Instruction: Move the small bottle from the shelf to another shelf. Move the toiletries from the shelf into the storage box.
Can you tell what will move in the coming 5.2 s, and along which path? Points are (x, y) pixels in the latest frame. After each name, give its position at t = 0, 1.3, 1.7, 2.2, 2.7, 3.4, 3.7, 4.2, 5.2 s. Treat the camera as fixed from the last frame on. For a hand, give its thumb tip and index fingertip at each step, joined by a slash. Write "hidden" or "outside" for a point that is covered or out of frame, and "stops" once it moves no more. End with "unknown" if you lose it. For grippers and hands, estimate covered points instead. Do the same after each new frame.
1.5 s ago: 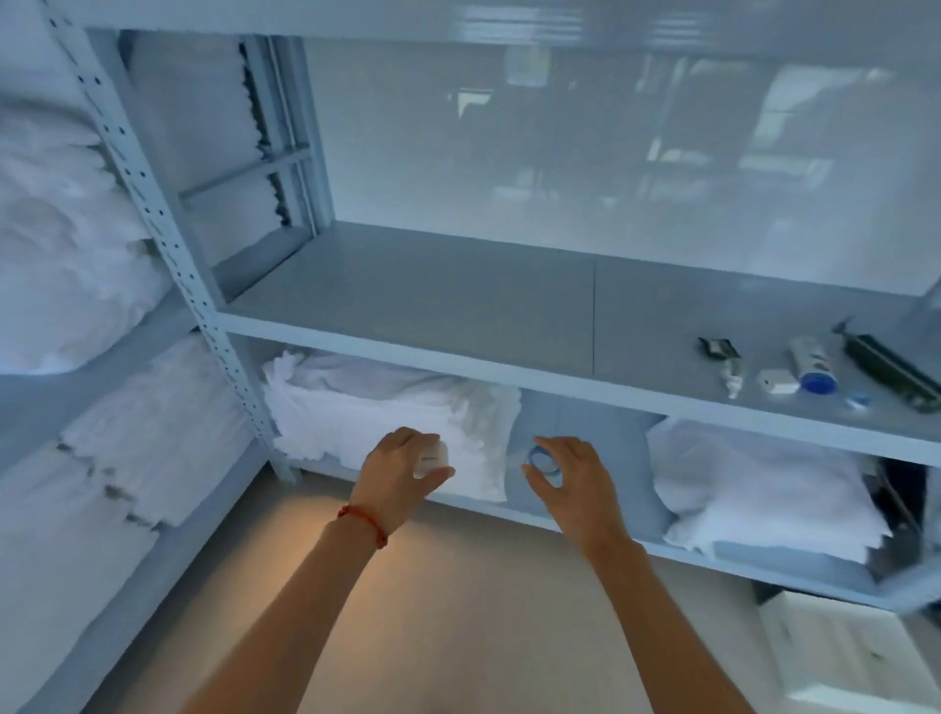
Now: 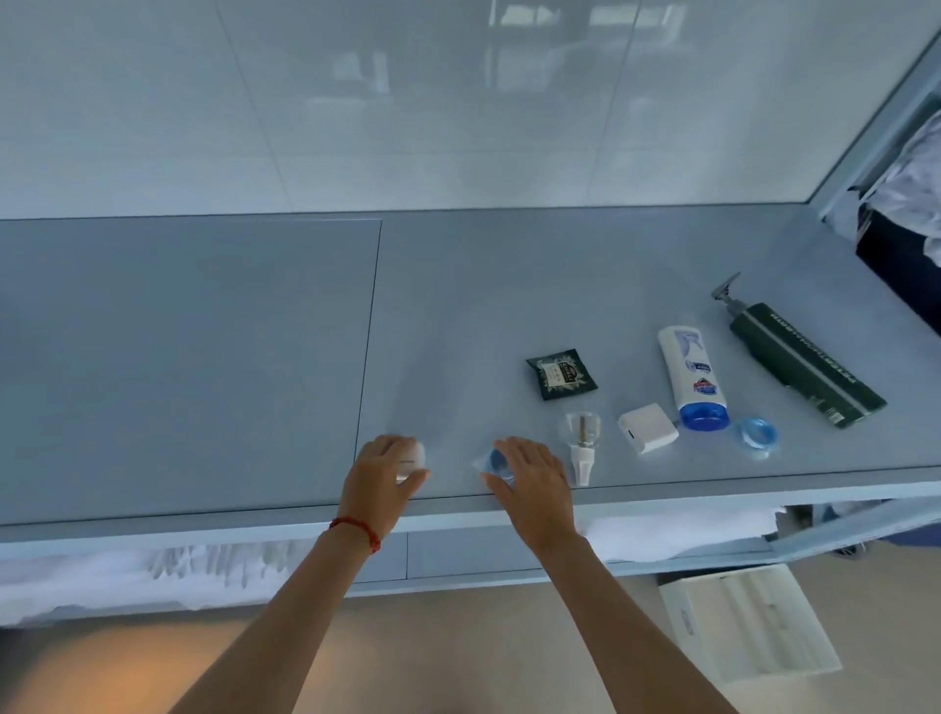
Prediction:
white bottle with blue cap: (692, 378) (692, 378) (692, 378) (705, 371) (730, 352) (736, 358) (782, 358) outside (923, 643)
dark green pump bottle: (803, 362) (803, 362) (803, 362) (792, 341) (816, 345) (831, 360) (880, 367) outside outside
left hand: (421, 476)/(413, 448) (683, 464)/(644, 437) (726, 404)/(704, 368) (717, 382)/(693, 347) (742, 363)/(718, 331) (738, 373)/(723, 343) (793, 373)/(756, 346) outside (935, 660)/(882, 615)
right hand: (485, 475)/(497, 450) (754, 463)/(755, 437) (821, 388)/(820, 365) (807, 375)/(808, 342) (825, 364)/(835, 336) (828, 375)/(841, 344) (878, 384)/(893, 349) outside outside

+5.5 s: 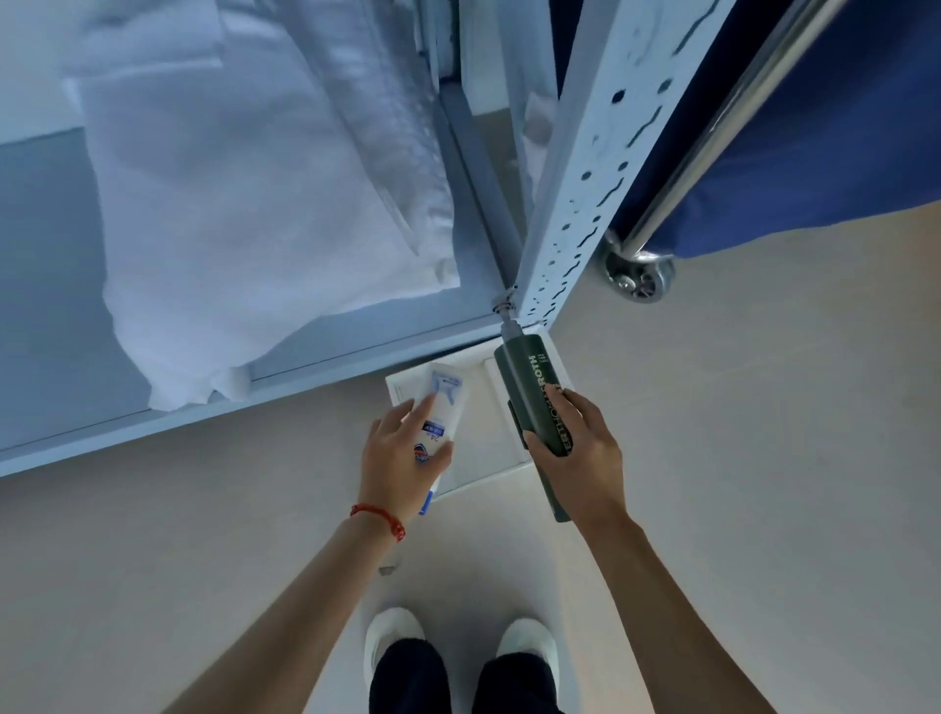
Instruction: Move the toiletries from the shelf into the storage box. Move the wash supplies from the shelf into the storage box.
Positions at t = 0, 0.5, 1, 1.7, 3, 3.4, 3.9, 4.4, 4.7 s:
white bottle with blue cap: (438, 424) (454, 403) (456, 399) (474, 432) stops
dark green pump bottle: (535, 408) (500, 385) (512, 397) stops
left hand: (451, 439)/(433, 402) (457, 416)/(445, 383) (461, 410)/(448, 382) (463, 419)/(449, 389) unknown
right hand: (531, 431)/(546, 384) (496, 397)/(508, 364) (506, 403)/(527, 363) (500, 427)/(516, 393) unknown

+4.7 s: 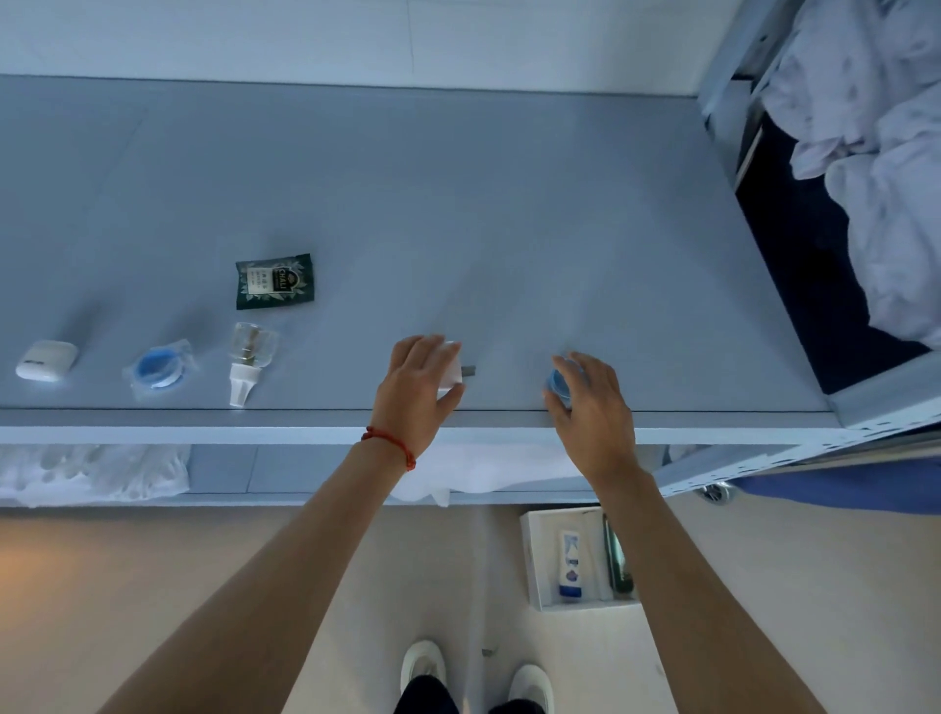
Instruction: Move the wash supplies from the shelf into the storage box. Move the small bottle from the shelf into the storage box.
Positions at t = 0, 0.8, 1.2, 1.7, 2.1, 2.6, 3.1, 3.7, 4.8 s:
small blue cap in clear wrapper: (560, 383) (723, 514) (760, 607) (652, 591) (597, 558) (586, 557) hidden hidden hidden
white charger plug: (448, 368) (611, 491) (649, 588) (588, 571) (562, 549) (558, 539) stops
left hand: (457, 384)/(451, 346) (632, 510)/(616, 462) (668, 610)/(654, 567) (593, 587)/(593, 560) (567, 557)/(568, 536) (563, 543)/(561, 521) (577, 562)/(562, 542) (613, 626)/(576, 593) (183, 517)/(181, 474)
right hand: (549, 393)/(557, 363) (698, 514)/(716, 482) (737, 605)/(748, 578) (637, 592)/(648, 575) (585, 560)/(593, 543) (576, 556)/(583, 535) (594, 570)/(602, 550) (679, 619)/(675, 582) (296, 486)/(325, 435)

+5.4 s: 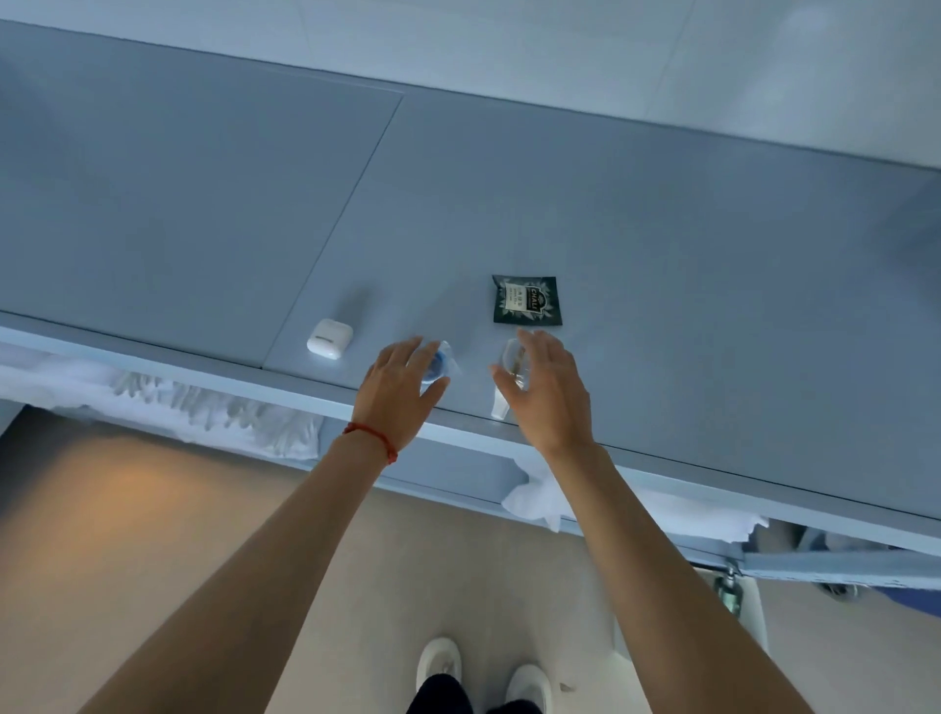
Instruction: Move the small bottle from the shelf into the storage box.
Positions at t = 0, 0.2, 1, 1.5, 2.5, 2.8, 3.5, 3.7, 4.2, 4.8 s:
blue ring in clear wrapper: (435, 365) (445, 369) (606, 421) (848, 590) (685, 618) (664, 599) (664, 617) stops
small clear bottle with white cap: (509, 377) (518, 377) (708, 458) outside (724, 652) (685, 622) (691, 629) stops
left hand: (440, 379)/(432, 346) (449, 384)/(446, 352) (601, 438)/(603, 400) (844, 607)/(835, 553) (685, 631)/(693, 610) (668, 610)/(672, 591) (674, 608)/(677, 583) (694, 619)/(686, 591) (821, 686)/(771, 637) (779, 712)/(706, 632)
right hand: (498, 362)/(520, 328) (507, 368)/(523, 333) (681, 451)/(702, 412) (934, 638)/outside (715, 647)/(729, 630) (677, 622)/(689, 606) (694, 629)/(704, 616) (724, 639)/(732, 626) outside/(875, 675) (872, 706)/(831, 618)

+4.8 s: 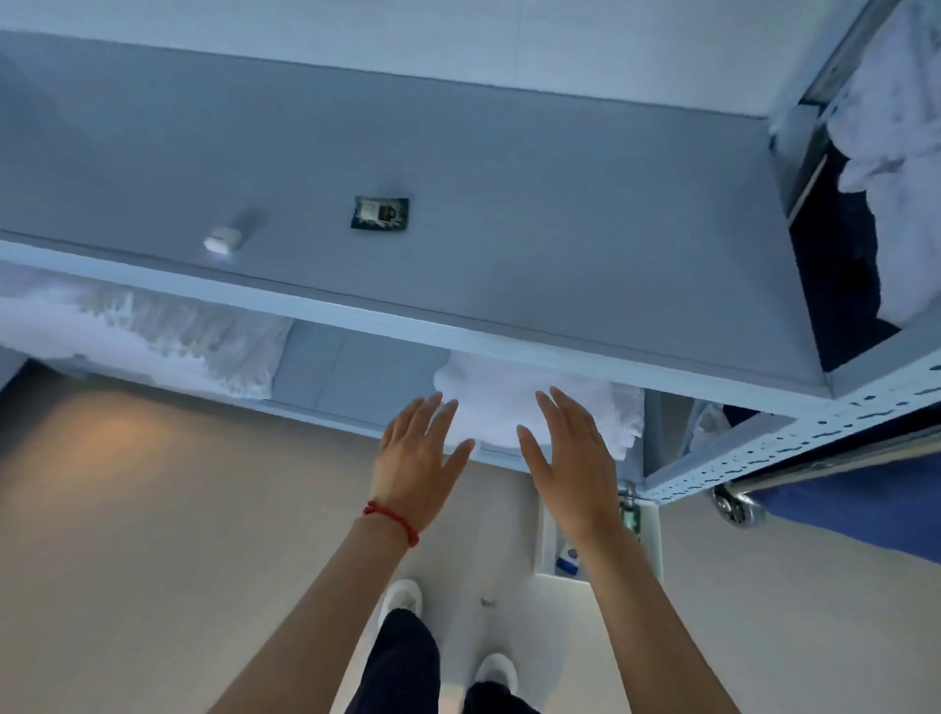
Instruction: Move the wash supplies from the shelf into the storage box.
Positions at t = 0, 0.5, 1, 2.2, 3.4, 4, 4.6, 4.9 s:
white earbud case: (222, 240) (222, 240) hidden (411, 254) (421, 272) (496, 334) (609, 501) (601, 519)
dark green sachet: (379, 213) (379, 213) (379, 213) (503, 269) (504, 300) (589, 409) (702, 583) (658, 577)
left hand: (468, 437)/(450, 410) (291, 333)/(287, 322) (240, 245)/(232, 228) (412, 262)/(415, 250) (419, 289)/(422, 262) (493, 350)/(501, 323) (600, 519)/(614, 489) (596, 533)/(606, 509)
right hand: (521, 424)/(535, 396) (349, 306)/(377, 289) (343, 230)/(365, 213) (479, 268)/(500, 253) (488, 284)/(511, 263) (579, 388)/(607, 372) (701, 571)/(726, 551) (657, 568)/(678, 554)

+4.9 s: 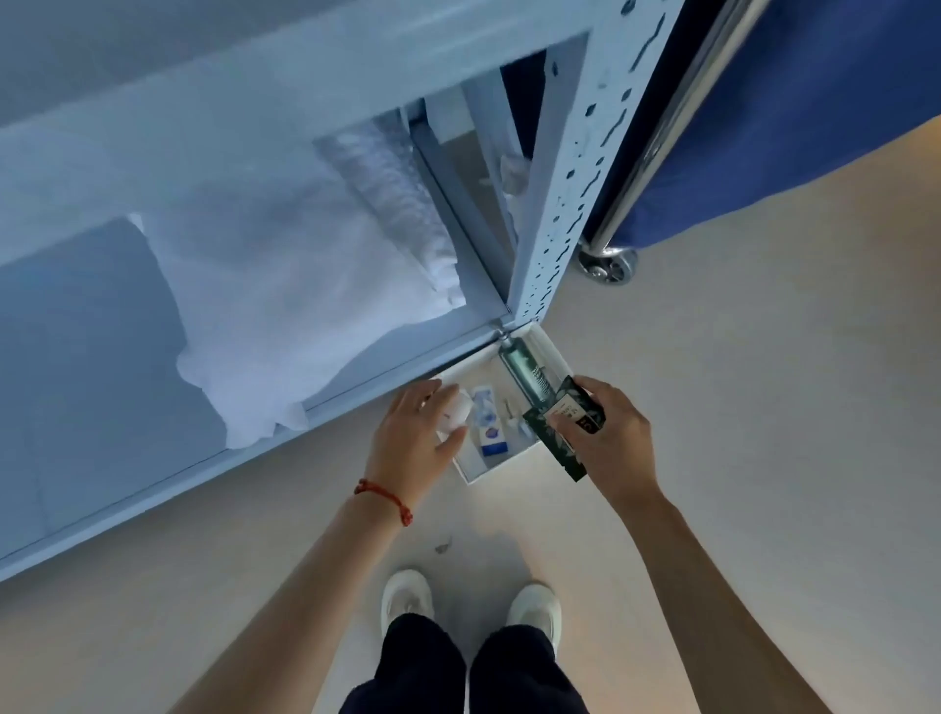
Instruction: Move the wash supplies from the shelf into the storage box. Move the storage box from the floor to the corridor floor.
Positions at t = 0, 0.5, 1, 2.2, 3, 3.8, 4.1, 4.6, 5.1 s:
white earbud case: (456, 408) (472, 407) (467, 406) (466, 438) stops
dark green sachet: (566, 424) (516, 419) (499, 418) (545, 493) stops
white storage box: (500, 405) (500, 405) (500, 405) (491, 438) (523, 448) (857, 506) outside outside outside
left hand: (460, 432)/(452, 392) (472, 420)/(470, 397) (471, 410)/(464, 389) (430, 425)/(416, 400) (448, 431)/(448, 398) (698, 400)/(732, 295) outside outside outside
right hand: (557, 417)/(571, 378) (511, 415)/(519, 392) (502, 408)/(509, 383) (550, 452)/(560, 436) (600, 464)/(599, 439) outside outside outside outside

